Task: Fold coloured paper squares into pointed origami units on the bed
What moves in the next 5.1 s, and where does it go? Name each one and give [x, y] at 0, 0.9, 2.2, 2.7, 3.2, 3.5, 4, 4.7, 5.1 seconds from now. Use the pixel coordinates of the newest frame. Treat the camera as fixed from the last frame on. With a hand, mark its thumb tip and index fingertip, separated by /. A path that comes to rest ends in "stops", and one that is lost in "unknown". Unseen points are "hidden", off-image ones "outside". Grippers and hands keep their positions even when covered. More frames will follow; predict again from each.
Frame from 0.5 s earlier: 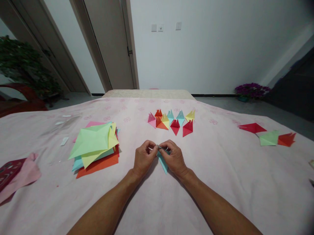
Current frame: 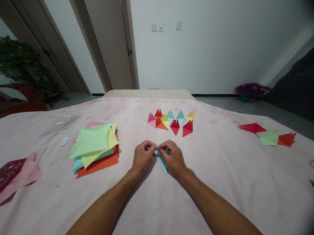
left hand: [156, 145]/[155, 149] [158, 146]/[157, 149] [161, 148]/[158, 149] [159, 147]/[159, 148] [158, 147]/[158, 150] [157, 147]/[157, 148] [163, 158]/[163, 148] [166, 169]/[165, 143] [163, 177]/[160, 146]
right hand: [161, 149]/[159, 150] [160, 148]/[159, 149] [162, 146]/[161, 148] [161, 146]/[162, 149] [162, 146]/[163, 149] [164, 152]/[163, 147] [167, 155]/[165, 150] [166, 160]/[163, 145] [169, 156]/[168, 155]

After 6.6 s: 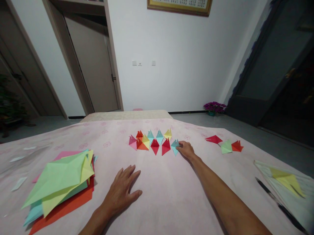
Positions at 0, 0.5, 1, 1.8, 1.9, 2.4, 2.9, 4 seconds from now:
light green paper square: [58, 176] [58, 176] [58, 176] [58, 176] [58, 176] [63, 171] [64, 154] [136, 175]
left hand: [138, 191]/[139, 172] [138, 189]/[139, 172] [138, 188]/[140, 174] [131, 186]/[136, 179] [126, 185]/[132, 178] [60, 188]/[69, 170] [52, 171]/[61, 162] [148, 186]/[148, 170]
right hand: [177, 148]/[177, 144] [179, 150]/[180, 142] [188, 163]/[189, 155] [188, 162]/[189, 157] [187, 162]/[188, 157] [186, 162]/[188, 156] [186, 162]/[187, 156] [145, 195]/[141, 175]

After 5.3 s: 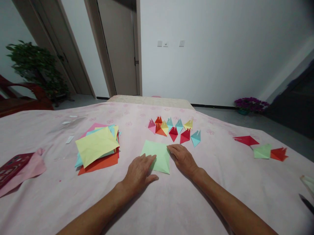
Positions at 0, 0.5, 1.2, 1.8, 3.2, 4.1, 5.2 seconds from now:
light green paper square: [156, 157] [156, 156] [154, 155] [154, 153] [159, 155] [161, 156] [162, 167]
left hand: [154, 174]/[155, 158] [148, 166]/[154, 158] [145, 165]/[155, 161] [148, 162]/[153, 157] [156, 170]/[163, 161] [154, 159]/[152, 143] [149, 170]/[156, 168]
right hand: [173, 153]/[167, 147] [170, 168]/[161, 153] [171, 162]/[157, 156] [171, 163]/[158, 152] [171, 158]/[164, 150] [174, 163]/[172, 158] [178, 170]/[168, 166]

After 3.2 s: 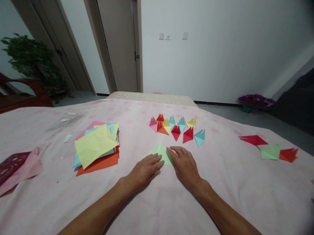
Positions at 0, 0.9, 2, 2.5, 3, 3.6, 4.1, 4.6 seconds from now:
light green paper square: [162, 157] [163, 157] [165, 169] [165, 166] [163, 161] [164, 161] [163, 161] [161, 168]
left hand: [158, 171]/[165, 162] [156, 160]/[154, 143] [151, 171]/[158, 169] [150, 170]/[151, 171] [148, 163]/[145, 164] [163, 187]/[169, 166] [148, 169]/[149, 154] [144, 163]/[149, 164]
right hand: [174, 159]/[167, 150] [177, 164]/[175, 159] [181, 172]/[171, 168] [181, 172]/[175, 172] [176, 163]/[174, 157] [176, 166]/[166, 160] [183, 161]/[176, 156] [172, 183]/[170, 162]

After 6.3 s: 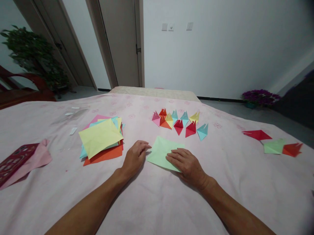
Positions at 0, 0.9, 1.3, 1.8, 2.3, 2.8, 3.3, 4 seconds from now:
light green paper square: [165, 153] [166, 151] [173, 157] [173, 154] [172, 153] [166, 152] [165, 149] [166, 154]
left hand: [145, 150]/[151, 149] [149, 161]/[150, 161] [153, 156]/[150, 138] [153, 148]/[151, 140] [158, 161]/[159, 161] [150, 155]/[151, 155] [145, 154]/[148, 153] [150, 157]/[155, 156]
right hand: [173, 166]/[165, 159] [174, 162]/[170, 162] [184, 147]/[178, 147] [182, 148]/[182, 142] [192, 155]/[179, 148] [177, 165]/[167, 157] [172, 162]/[172, 167] [175, 150]/[175, 138]

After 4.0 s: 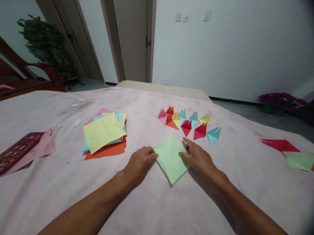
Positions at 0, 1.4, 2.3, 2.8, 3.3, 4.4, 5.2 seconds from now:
light green paper square: [171, 157] [168, 171] [166, 172] [166, 172] [164, 171] [175, 160] [177, 153]
left hand: [154, 158]/[160, 158] [149, 157]/[154, 154] [150, 155]/[154, 150] [149, 154]/[155, 148] [152, 157]/[161, 152] [157, 152]/[159, 150] [157, 149]/[156, 149]
right hand: [182, 153]/[182, 140] [177, 157]/[169, 155] [175, 160]/[167, 158] [173, 165]/[167, 161] [178, 170]/[165, 160] [188, 165]/[175, 155] [181, 157]/[187, 166]

